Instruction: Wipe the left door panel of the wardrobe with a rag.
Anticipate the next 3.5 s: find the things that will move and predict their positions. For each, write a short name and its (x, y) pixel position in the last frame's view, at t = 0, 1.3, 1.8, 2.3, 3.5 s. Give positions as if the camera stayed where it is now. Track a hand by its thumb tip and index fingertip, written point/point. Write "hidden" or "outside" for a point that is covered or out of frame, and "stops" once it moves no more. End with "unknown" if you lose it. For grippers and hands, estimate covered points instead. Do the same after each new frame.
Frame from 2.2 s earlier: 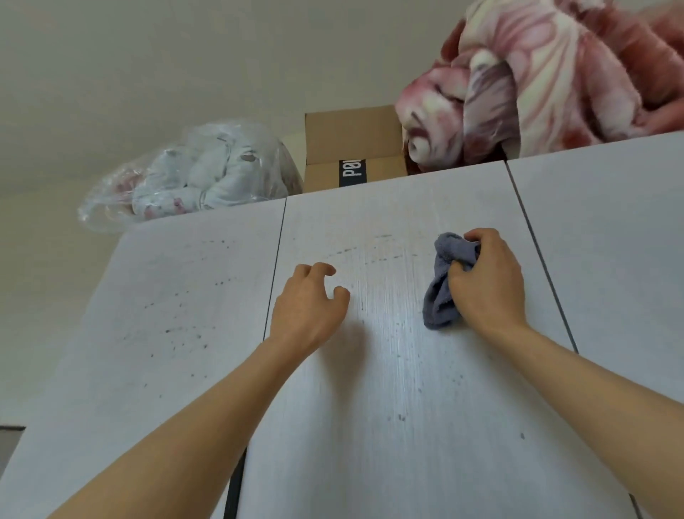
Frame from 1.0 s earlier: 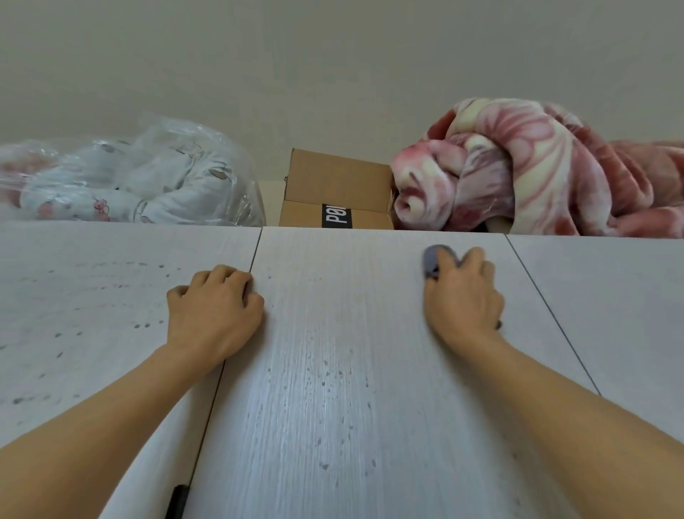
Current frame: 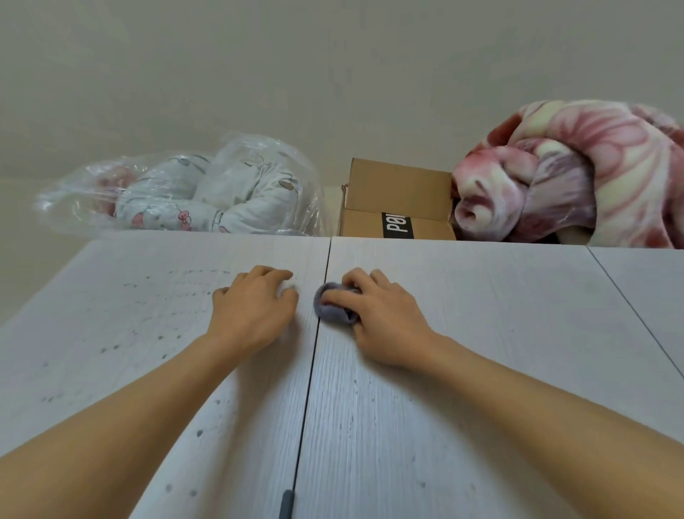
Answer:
purple-gray rag: (337, 304) (381, 398) (508, 393) (574, 318) (545, 365)
left hand: (290, 280)/(291, 264) (306, 394)/(308, 350) (361, 410)/(347, 365) (469, 417)/(439, 368) (473, 409)/(442, 366)
right hand: (343, 310)/(312, 289) (394, 407)/(361, 380) (519, 428)/(490, 380) (582, 339)/(570, 299) (554, 385)/(526, 324)

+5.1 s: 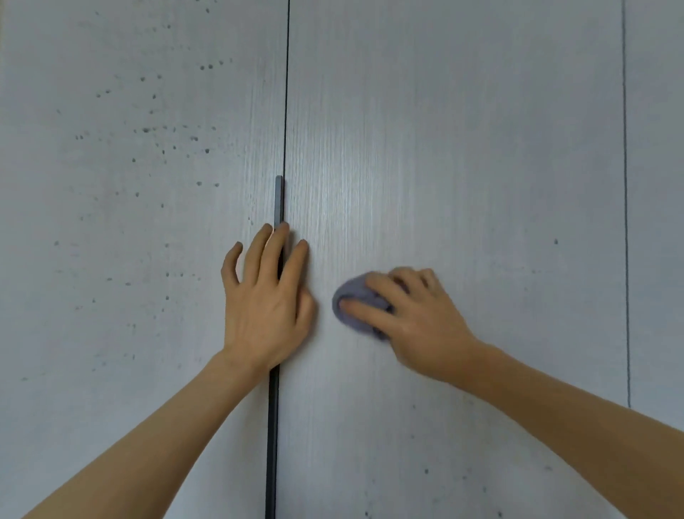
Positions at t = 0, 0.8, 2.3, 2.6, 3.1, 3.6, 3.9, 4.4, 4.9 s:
purple-gray rag: (363, 304) (520, 251) (556, 268) (490, 200) (414, 159) (382, 226) (387, 317) (385, 328) (454, 425)
left hand: (299, 284)/(296, 248) (417, 301)/(400, 260) (480, 315)/(471, 284) (434, 255)/(428, 227) (339, 245)/(334, 223) (291, 336)/(281, 289) (283, 335)/(274, 293) (306, 329)/(296, 286) (361, 413)/(363, 366)
right hand: (383, 310)/(346, 293) (546, 255)/(517, 226) (579, 285)/(560, 244) (523, 214)/(500, 178) (431, 196)/(422, 140) (404, 259)/(384, 223) (414, 317)/(385, 299) (411, 337)/(380, 306) (473, 423)/(445, 402)

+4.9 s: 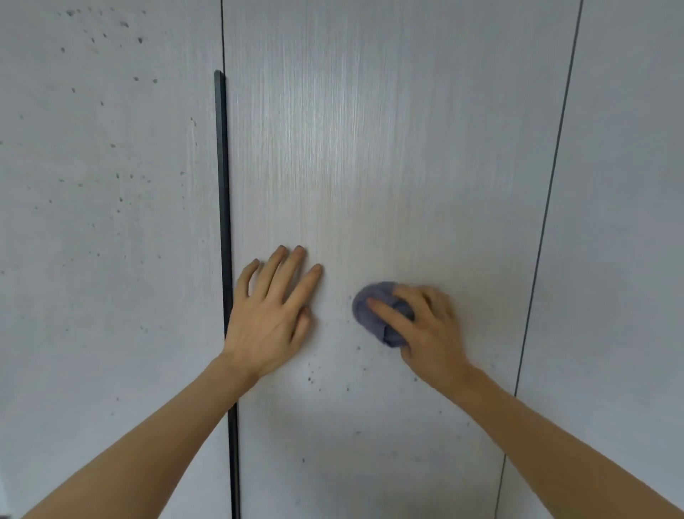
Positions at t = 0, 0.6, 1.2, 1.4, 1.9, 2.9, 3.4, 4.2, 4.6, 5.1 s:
purple-gray rag: (383, 311) (469, 419) (431, 443) (449, 322) (392, 317) (314, 368) (271, 377) (275, 366) (313, 468) (256, 410)
left hand: (303, 301)/(309, 265) (392, 362)/(402, 324) (387, 376)/(396, 345) (363, 365)/(372, 333) (318, 349)/(320, 310) (243, 337)/(246, 293) (235, 346)/(234, 300) (229, 377)/(222, 335) (244, 404)/(236, 357) (203, 426)/(207, 378)
right hand: (401, 312)/(375, 293) (482, 424)/(460, 400) (441, 433)/(420, 423) (455, 338)/(457, 301) (413, 328)/(394, 296) (335, 358)/(310, 350) (285, 370)/(263, 361) (298, 365)/(270, 346) (324, 457)/(305, 451) (270, 405)/(254, 388)

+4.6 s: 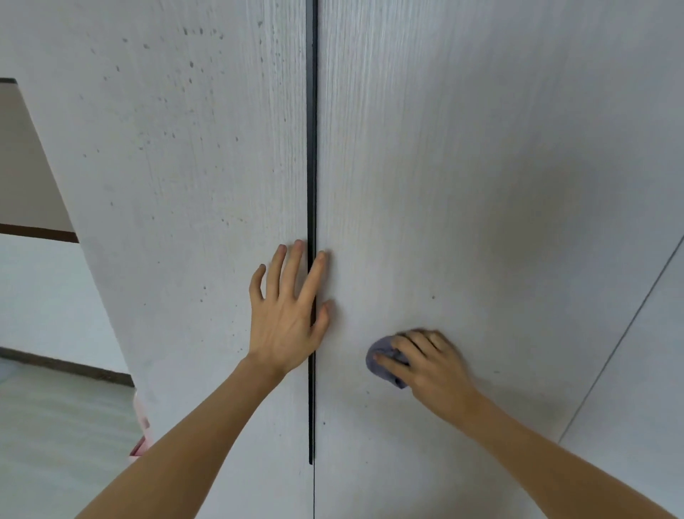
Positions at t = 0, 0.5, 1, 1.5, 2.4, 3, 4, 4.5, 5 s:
purple-gray rag: (389, 361) (336, 304) (439, 277) (490, 337) (535, 393) (539, 342) (379, 367) (426, 390) (411, 360)
left hand: (325, 297)/(316, 252) (286, 313)/(286, 271) (348, 329)/(365, 288) (412, 350)/(426, 311) (463, 377)/(474, 341) (431, 379)/(442, 344) (328, 357)/(331, 319) (346, 354)/(339, 315) (349, 380)/(346, 329)
right hand: (401, 352)/(380, 346) (351, 300)/(332, 284) (459, 286)/(437, 258) (505, 333)/(485, 319) (546, 393)/(531, 376) (546, 348)/(546, 321) (404, 361)/(372, 347) (446, 396)/(424, 373) (424, 374)/(412, 347)

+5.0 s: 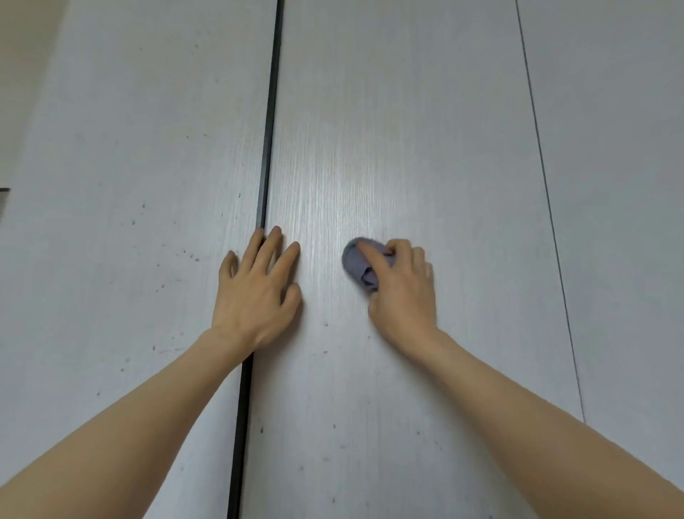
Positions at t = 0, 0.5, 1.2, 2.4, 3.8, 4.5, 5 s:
purple-gray rag: (367, 263) (322, 212) (279, 281) (387, 392) (499, 444) (555, 455) (493, 480)
left hand: (295, 281)/(292, 242) (246, 346)/(248, 293) (232, 330)/(245, 284) (237, 418)/(236, 374) (380, 467)/(361, 411) (425, 500)/(409, 445) outside/(380, 485)
right hand: (384, 283)/(364, 242) (344, 229)/(330, 189) (302, 302)/(277, 267) (404, 426)/(383, 373) (526, 440)/(483, 419) (583, 475)/(546, 426) (516, 502)/(498, 449)

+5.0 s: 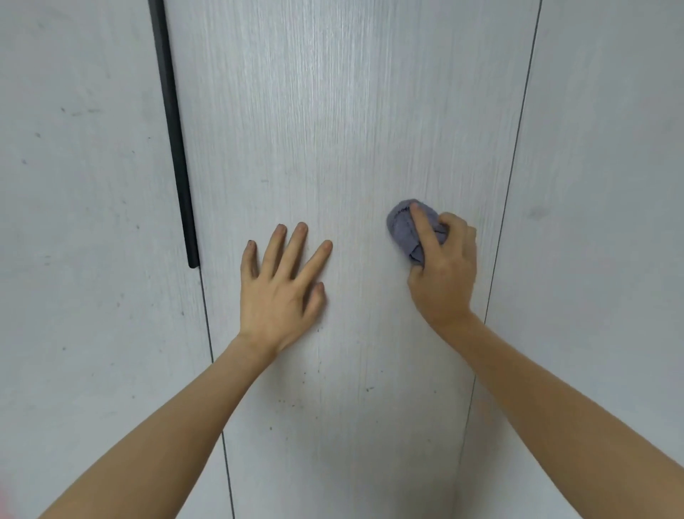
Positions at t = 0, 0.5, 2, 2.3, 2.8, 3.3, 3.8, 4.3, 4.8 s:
purple-gray rag: (415, 230) (348, 224) (224, 348) (218, 252) (252, 318) (287, 392) (344, 424) (383, 427) (450, 363)
left hand: (315, 279)/(319, 241) (263, 311)/(268, 276) (179, 341)/(187, 304) (180, 340)/(187, 302) (185, 343)/(186, 306) (217, 379)/(211, 340) (271, 416)/(284, 374) (335, 409)/(346, 367) (353, 415)/(357, 376)
right hand: (431, 247)/(423, 204) (364, 242)/(355, 195) (247, 338)/(221, 331) (242, 260)/(220, 234) (281, 318)/(248, 297) (310, 382)/(283, 373) (354, 414)/(337, 411) (394, 414)/(378, 413) (457, 368)/(451, 351)

